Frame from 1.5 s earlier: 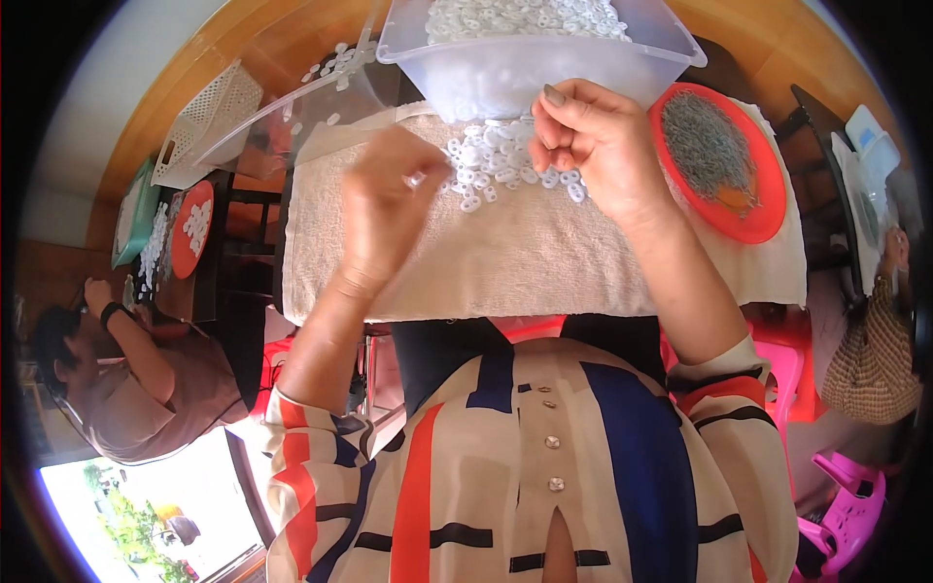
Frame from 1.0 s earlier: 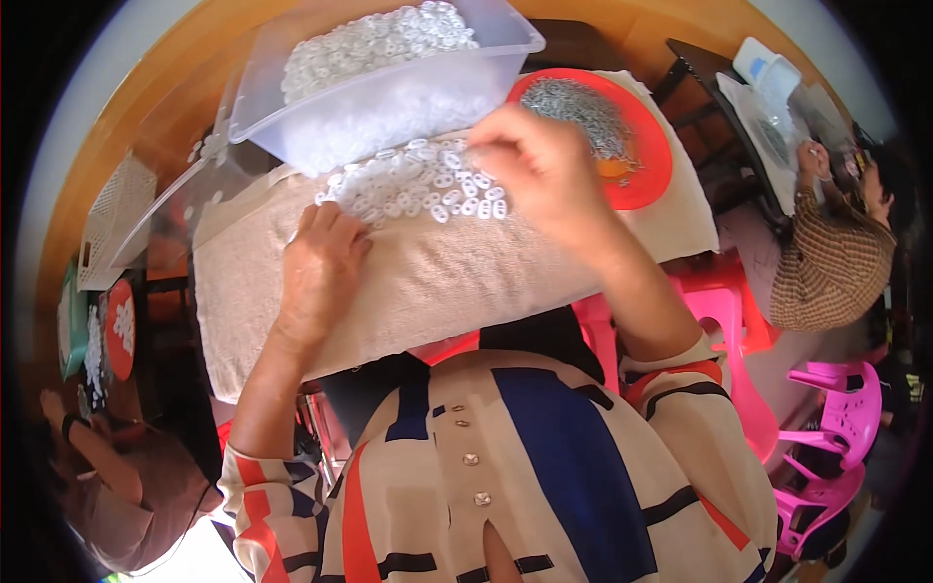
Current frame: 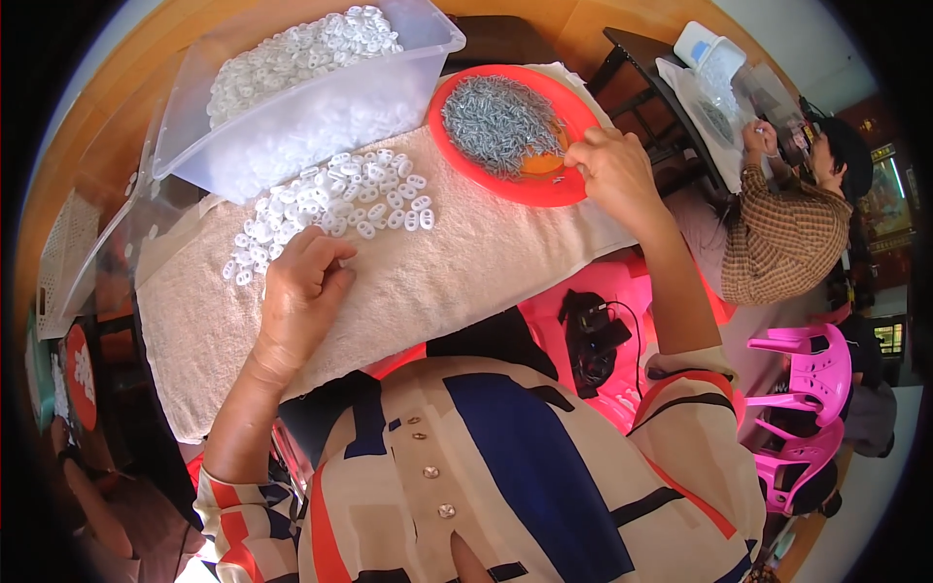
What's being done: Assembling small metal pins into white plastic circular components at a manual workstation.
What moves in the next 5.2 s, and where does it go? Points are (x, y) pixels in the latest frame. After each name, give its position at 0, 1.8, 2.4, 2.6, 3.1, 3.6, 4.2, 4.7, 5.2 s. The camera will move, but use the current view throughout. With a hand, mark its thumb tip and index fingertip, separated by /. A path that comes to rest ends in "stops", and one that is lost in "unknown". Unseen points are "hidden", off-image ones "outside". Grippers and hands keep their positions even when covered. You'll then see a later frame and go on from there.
white plastic oval piece: hidden (326, 230) (307, 229) (310, 231) (313, 233) (290, 231) (305, 231) (175, 292) (200, 277)
small metal pin: hidden (397, 218) (321, 225) (321, 228) (315, 233) (308, 217) (312, 227) hidden hidden
left hand: (344, 272)/(346, 259) (321, 236)/(328, 233) (306, 237)/(310, 236) (311, 238)/(312, 235) (316, 246)/(314, 243) (294, 233)/(297, 236) (307, 235)/(309, 240) (180, 291)/(184, 290) (198, 279)/(204, 278)
right hand: (589, 167)/(578, 163) (407, 216)/(408, 210) (334, 221)/(337, 215) (333, 223)/(337, 217) (333, 227)/(328, 219) (313, 216)/(317, 214) (323, 219)/(323, 218) (248, 234)/(238, 237) (243, 255)/(239, 248)

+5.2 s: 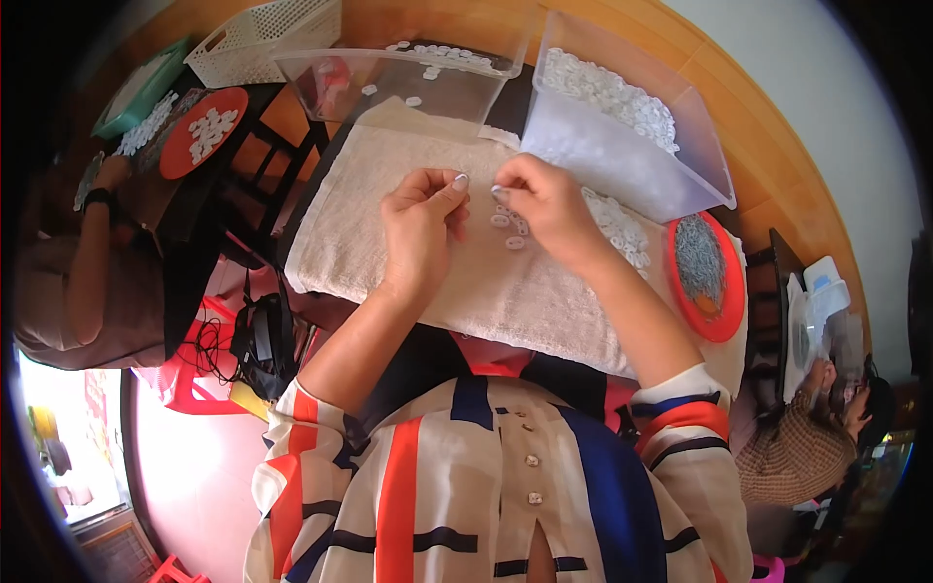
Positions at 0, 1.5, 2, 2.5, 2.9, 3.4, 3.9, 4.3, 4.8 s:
white plastic oval piece: (462, 178) (597, 204) (587, 210) (581, 196) (587, 198) (592, 195) (589, 195) (593, 194) (562, 160)
white plastic oval piece: (497, 189) (601, 200) (589, 208) (582, 194) (588, 196) (594, 195) (591, 195) (593, 194) (562, 160)
left hand: (461, 177)/(462, 182) (604, 211)/(606, 199) (595, 216)/(594, 207) (583, 200)/(587, 196) (586, 203)/(587, 201) (589, 193)/(587, 202) (595, 203)/(594, 199) (595, 199)/(596, 200) (560, 166)/(562, 165)
right hand: (503, 197)/(502, 190) (612, 199)/(595, 207) (600, 207)/(593, 228) (594, 199)/(578, 211) (597, 204)/(582, 202) (595, 200)/(579, 204) (598, 199)/(581, 200) (601, 201)/(585, 199) (602, 192)/(583, 212)

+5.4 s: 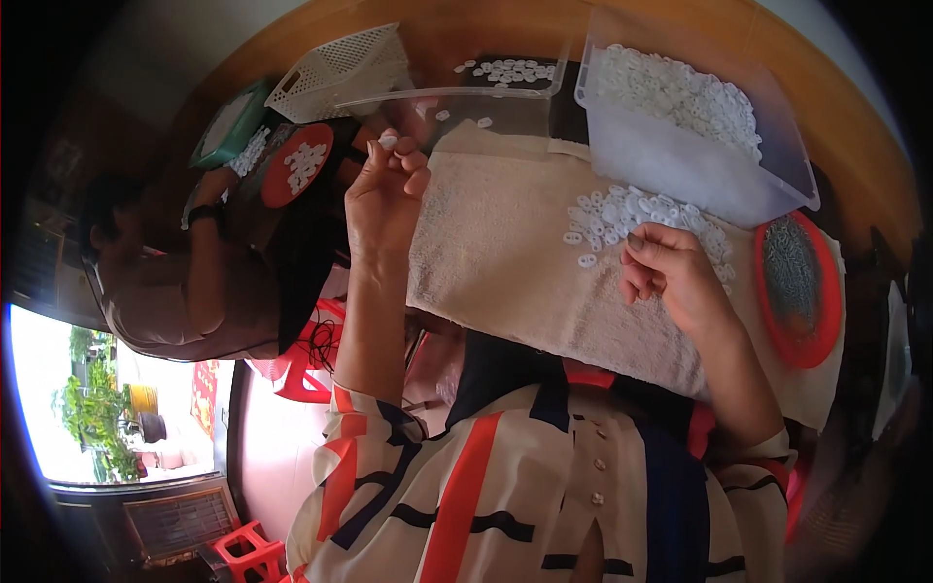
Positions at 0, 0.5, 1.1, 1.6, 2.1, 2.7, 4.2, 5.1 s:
white plastic oval piece: (388, 140) (453, 14) hidden hidden hidden hidden hidden hidden
white plastic oval piece: (388, 140) (453, 14) hidden hidden hidden hidden hidden hidden
white plastic oval piece: hidden hidden hidden hidden (654, 235) (644, 237) (649, 244) (617, 213)
left hand: (367, 144)/(387, 138) (433, 8)/(437, 5) (559, 210)/(571, 199) (544, 192)/(552, 180) (647, 240)/(657, 233) (636, 244)/(643, 238) (637, 247)/(635, 243) (615, 211)/(626, 203)
right hand: (635, 233)/(636, 262) (656, 216)/(653, 243) (661, 213)/(655, 229) (812, 299)/(809, 290) (816, 332)/(812, 322) (812, 350)/(807, 345) (813, 370)/(810, 363) (634, 305)/(638, 295)

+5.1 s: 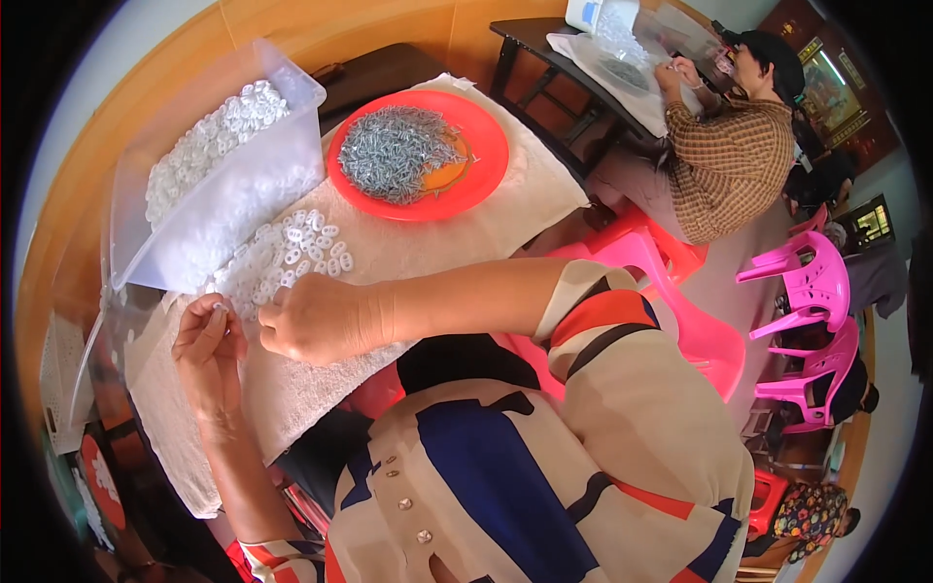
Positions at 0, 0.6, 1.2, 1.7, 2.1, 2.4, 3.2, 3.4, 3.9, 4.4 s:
white plastic oval piece: (219, 308) (224, 309) (231, 305) (242, 295) (232, 294) (236, 294) (237, 297) (232, 296) (229, 302) (227, 307)
small metal pin: hidden hidden hidden (258, 301) (235, 285) (237, 289) (234, 297) stops
left hand: (215, 309)/(218, 292) (220, 310)/(223, 300) (225, 308)/(230, 301) (238, 300)/(242, 295) (231, 297)/(237, 296) (234, 297)/(241, 295) (239, 299)/(243, 298) (234, 299)/(237, 297) (225, 308)/(228, 304) (219, 313)/(225, 309)
right hand: (296, 347)/(291, 337) (292, 338)/(295, 324) (299, 339)/(300, 319) (267, 299)/(268, 297) (243, 281)/(236, 281) (246, 281)/(234, 276) (245, 288)/(235, 288) (243, 281)/(238, 279) (250, 290)/(243, 289) (241, 301)/(237, 296)

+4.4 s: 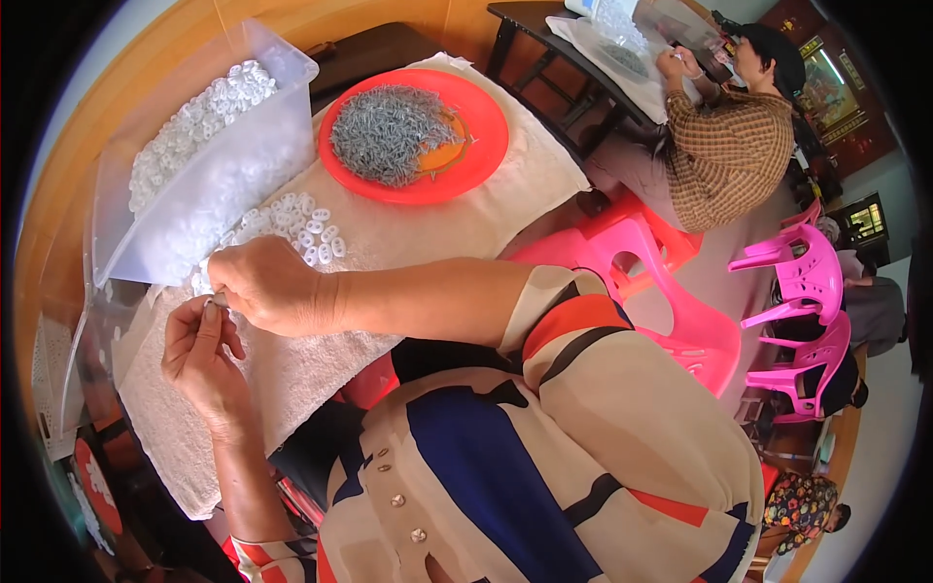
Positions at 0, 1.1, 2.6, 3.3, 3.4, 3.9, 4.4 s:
white plastic oval piece: (213, 299) (221, 285) (144, 314) (170, 301) (175, 296) (174, 297) (199, 285)
white plastic oval piece: hidden hidden hidden (212, 279) (213, 275) (213, 266) (213, 257)
left hand: (205, 305)/(211, 300) (220, 291)/(225, 291) (144, 318)/(148, 318) (171, 305)/(173, 304) (175, 302)/(178, 302) (174, 302)/(176, 300) (195, 293)/(202, 288)
right hand: (228, 291)/(223, 286) (237, 273)/(240, 274) (234, 332)/(232, 338) (211, 274)/(208, 277) (212, 267)/(208, 271) (261, 336)/(252, 336) (219, 250)/(219, 258)

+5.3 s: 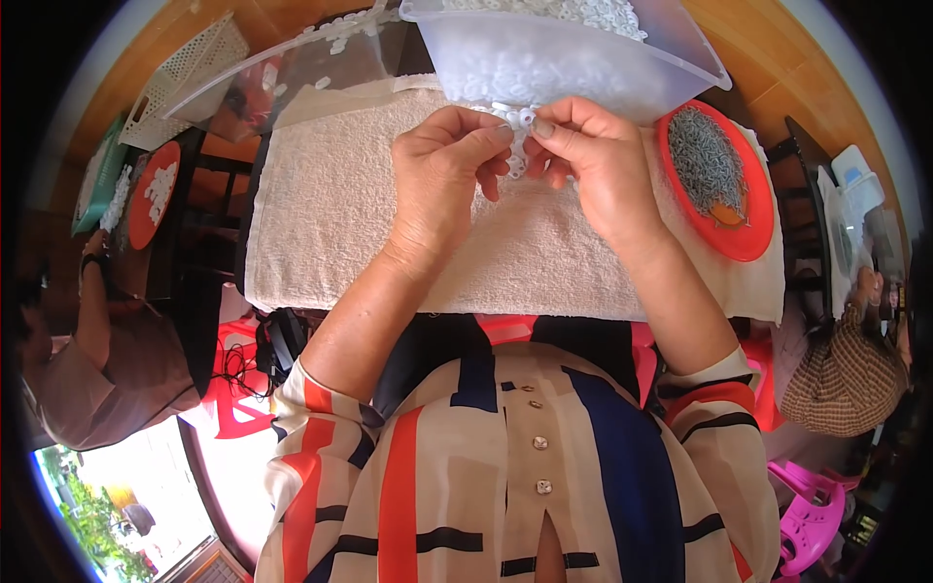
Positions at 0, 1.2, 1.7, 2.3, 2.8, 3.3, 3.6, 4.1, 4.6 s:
white plastic oval piece: (526, 117) (520, 139) (512, 124) hidden hidden hidden hidden hidden hidden
left hand: (501, 127)/(502, 132) (521, 144)/(525, 131) (521, 136)/(520, 126) (337, 9)/(330, 4) (454, 181)/(457, 172) (459, 173)/(467, 170) (473, 195)/(486, 189) (462, 203)/(465, 195) (462, 195)/(465, 190)
right hand: (540, 121)/(528, 128) (536, 138)/(529, 157) (538, 128)/(525, 148) (766, 163)/(748, 156) (745, 217)/(744, 209) (752, 224)/(748, 217) (750, 222)/(747, 214) (729, 217)/(725, 209) (728, 222)/(719, 215)

